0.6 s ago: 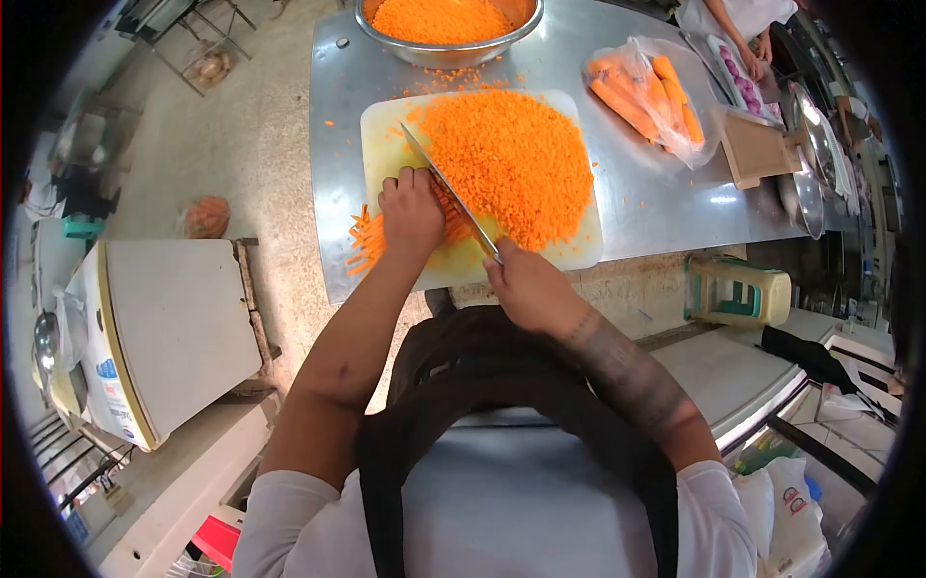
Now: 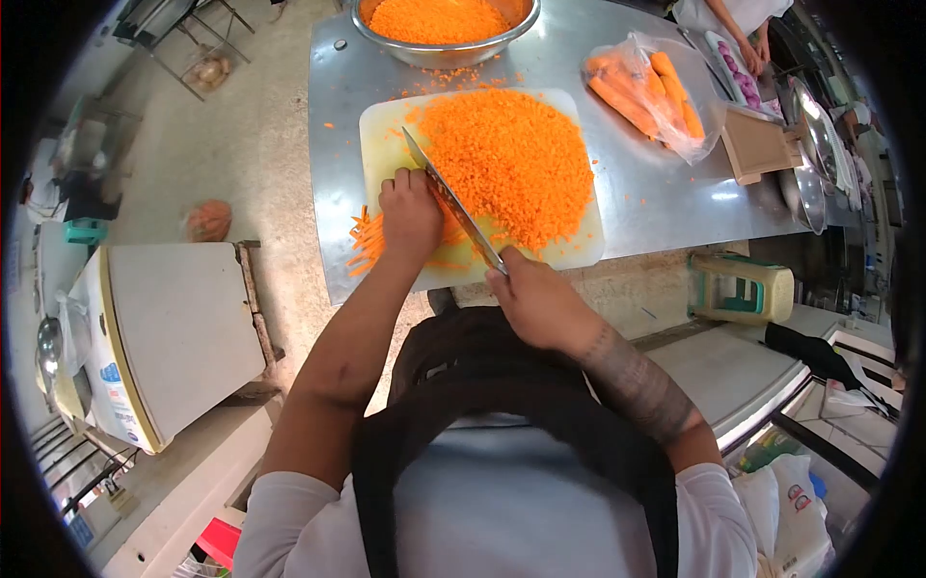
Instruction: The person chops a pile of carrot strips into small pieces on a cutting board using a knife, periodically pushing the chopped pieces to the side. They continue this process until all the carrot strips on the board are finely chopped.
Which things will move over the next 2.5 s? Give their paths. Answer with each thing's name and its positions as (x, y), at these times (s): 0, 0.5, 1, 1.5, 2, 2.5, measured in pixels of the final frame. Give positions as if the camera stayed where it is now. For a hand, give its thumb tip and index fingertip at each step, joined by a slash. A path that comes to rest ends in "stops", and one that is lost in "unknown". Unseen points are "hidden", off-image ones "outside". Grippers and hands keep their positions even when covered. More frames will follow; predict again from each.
chef's knife: (457, 205) (443, 187) (480, 183) (482, 178) (482, 178) (491, 185)
bunch of carrot strips: (417, 227) (413, 227) (415, 225) (429, 211) stops
pile of diced carrot: (511, 162) (511, 162) (526, 152) stops
left hand: (423, 197)/(422, 180) (422, 196)/(419, 180) (446, 225)/(419, 176) (481, 206)/(435, 161) (443, 174)/(433, 166) (443, 186)/(442, 169)
right hand: (492, 275)/(508, 275) (475, 257)/(490, 257) (516, 248)/(529, 243) (522, 240)/(532, 234) (525, 243)/(532, 229) (536, 257)/(539, 240)

